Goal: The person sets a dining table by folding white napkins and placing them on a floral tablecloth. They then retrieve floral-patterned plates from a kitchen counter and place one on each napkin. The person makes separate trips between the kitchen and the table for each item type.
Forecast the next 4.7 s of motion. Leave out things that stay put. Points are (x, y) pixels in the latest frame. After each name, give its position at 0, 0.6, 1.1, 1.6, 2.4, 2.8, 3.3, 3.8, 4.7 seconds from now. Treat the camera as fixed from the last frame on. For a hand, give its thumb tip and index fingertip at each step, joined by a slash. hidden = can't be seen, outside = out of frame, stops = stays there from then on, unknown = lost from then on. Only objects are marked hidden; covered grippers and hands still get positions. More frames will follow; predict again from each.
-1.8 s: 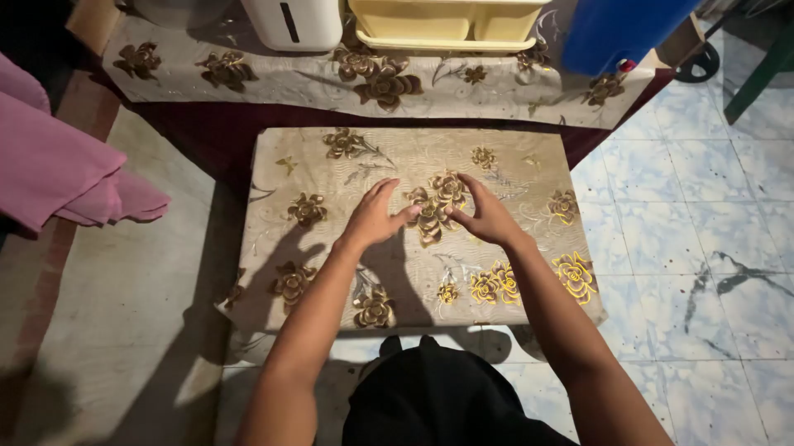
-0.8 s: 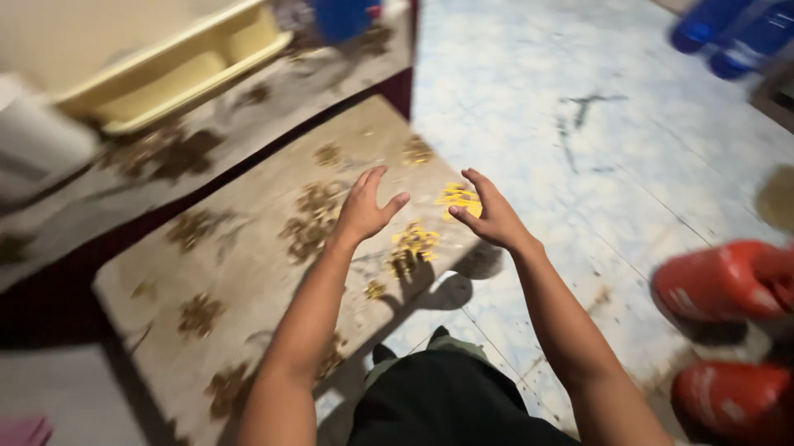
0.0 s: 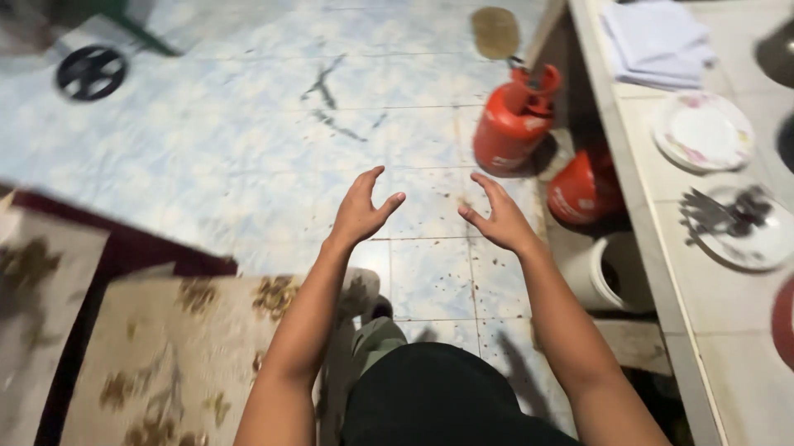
white cloth napkin: (654, 35) (654, 35) (654, 35) (654, 35) (667, 28) (662, 30) (704, 7) (715, 51) (583, 352)
left hand: (403, 196)/(382, 168) (550, 82)/(551, 56) (627, 41)/(631, 25) (645, 7)/(647, 0) (657, 6)/outside (661, 21)/(671, 26) outside (747, 16)/(759, 11) (643, 367)/(644, 370)
right hand: (461, 210)/(472, 175) (575, 113)/(607, 88) (650, 69)/(680, 62) (665, 44)/(679, 46) (663, 39)/(663, 52) (660, 27)/(666, 33) outside (781, 62)/outside (546, 378)/(539, 383)

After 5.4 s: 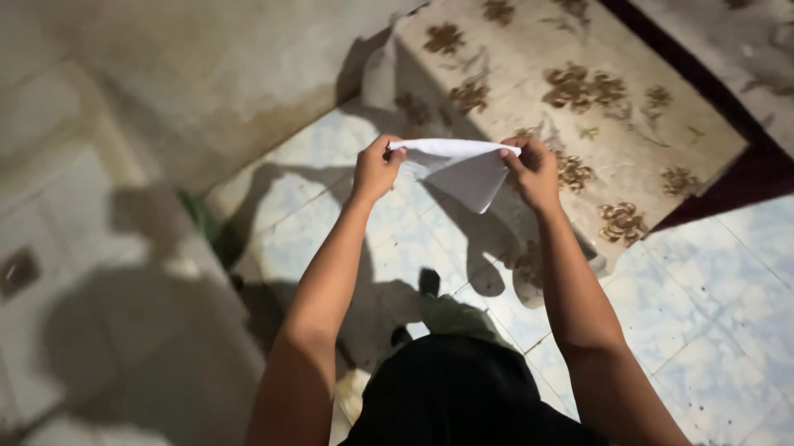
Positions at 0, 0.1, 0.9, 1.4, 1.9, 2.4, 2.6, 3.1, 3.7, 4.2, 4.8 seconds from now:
white cloth napkin: (459, 167) (473, 148) (548, 33) (564, 16) outside outside outside outside outside outside outside
left hand: (400, 151)/(402, 144) (418, 131)/(419, 127) (522, 42)/(519, 37) outside outside outside outside outside outside outside outside
right hand: (500, 148)/(504, 144) (514, 132)/(520, 127) (565, 5)/outside (594, 46)/(603, 42) (714, 28)/(718, 39) (736, 3)/outside (739, 15)/(745, 14) (745, 6)/(751, 12) (740, 13)/(752, 11) (739, 13)/(754, 6) outside

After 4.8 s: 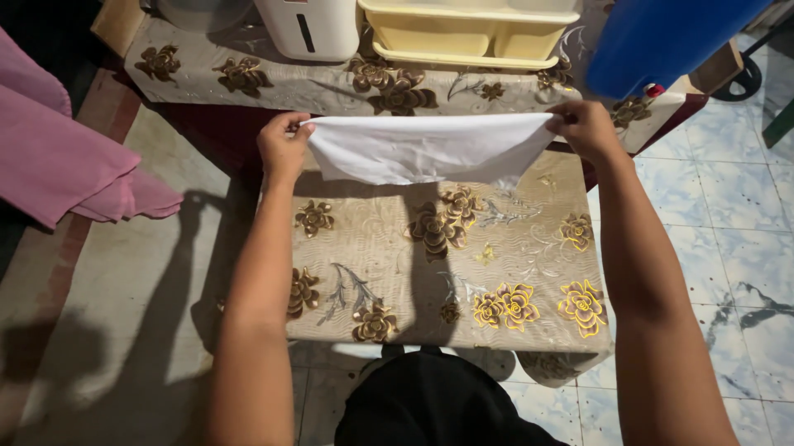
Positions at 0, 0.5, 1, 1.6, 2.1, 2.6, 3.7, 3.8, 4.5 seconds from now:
white cloth napkin: (428, 149) (425, 136) (421, 142) (432, 140) (432, 166) (431, 177) (437, 178) stops
left hand: (314, 124)/(307, 115) (304, 108)/(301, 108) (310, 109)/(304, 111) (345, 109)/(345, 110) (365, 180)/(361, 170) (368, 195)/(363, 189) (379, 157)/(374, 155) (380, 158)/(375, 156) (367, 152)/(366, 145)
right hand: (545, 123)/(547, 109) (554, 101)/(548, 98) (543, 116)/(548, 116) (538, 115)/(540, 122) (509, 192)/(512, 187) (502, 208)/(507, 205) (507, 171)/(504, 165) (512, 169)/(511, 163) (515, 160)/(511, 149)

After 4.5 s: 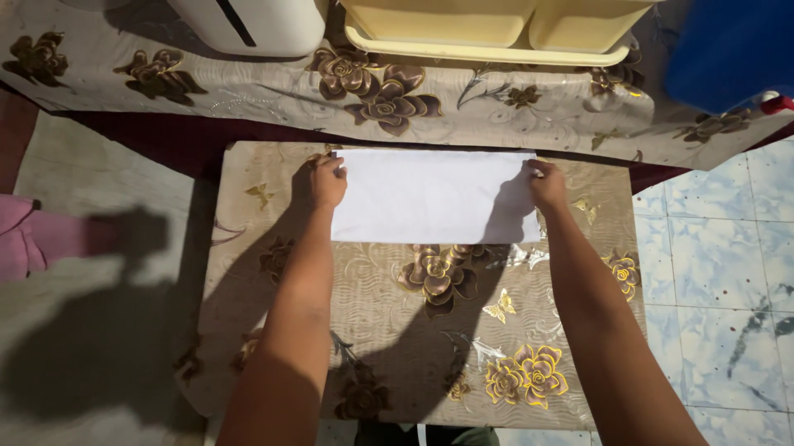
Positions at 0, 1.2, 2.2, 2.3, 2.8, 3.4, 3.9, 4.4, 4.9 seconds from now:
left hand: (344, 166)/(343, 155) (340, 176)/(339, 178) (343, 244)/(344, 240) (352, 252)/(347, 241) (564, 331)/(561, 282) outside outside outside outside
right hand: (531, 174)/(525, 159) (532, 200)/(540, 209) (521, 256)/(521, 242) (523, 260)/(521, 241) (623, 387)/(661, 365) outside outside outside outside

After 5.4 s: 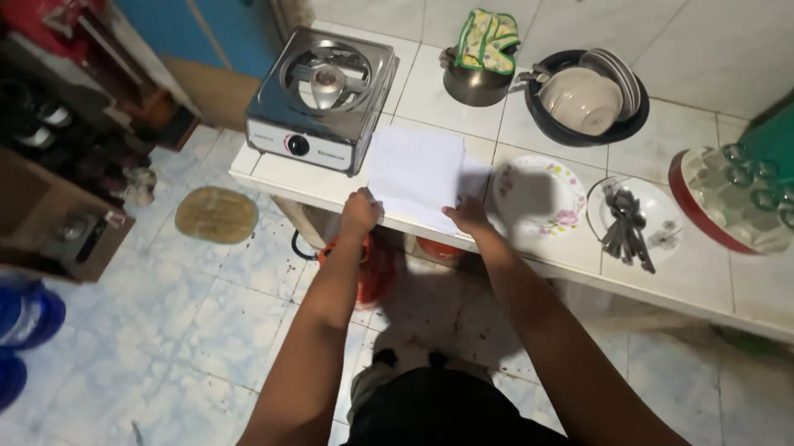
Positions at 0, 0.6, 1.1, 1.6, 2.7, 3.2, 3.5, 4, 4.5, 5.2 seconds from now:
white cloth napkin: (416, 171) (451, 171) (619, 325) outside outside outside outside outside outside outside
left hand: (378, 201)/(367, 194) (434, 145)/(432, 132) (686, 292)/(662, 282) outside outside outside unknown
right hand: (440, 208)/(457, 197) (487, 119)/(484, 117) (682, 306)/(690, 303) outside outside outside outside outside outside outside

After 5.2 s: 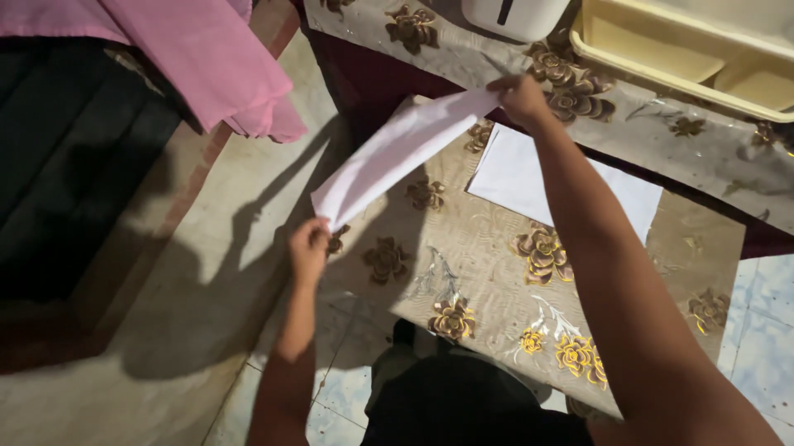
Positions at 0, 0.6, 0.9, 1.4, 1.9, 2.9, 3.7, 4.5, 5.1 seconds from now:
white cloth napkin: (564, 186) (564, 186) (564, 186) (564, 186) (564, 186) (564, 186) (587, 196) stops
white cloth napkin: (399, 151) (411, 207) (413, 212) (418, 215) (410, 213) (411, 213) (416, 208) stops
left hand: (326, 230)/(328, 224) (399, 287)/(394, 278) (394, 291)/(393, 282) (355, 227)/(340, 215) (347, 242)/(343, 244) (348, 245)/(345, 246) (518, 167)/(518, 158) (518, 148)/(511, 142) (520, 134)/(518, 133)
right hand: (502, 95)/(484, 88) (481, 181)/(486, 164) (476, 188)/(482, 177) (484, 187)/(489, 173) (475, 166)/(476, 147) (477, 188)/(473, 177) (663, 250)/(682, 245) (666, 240)/(674, 239) (669, 228)/(672, 235)

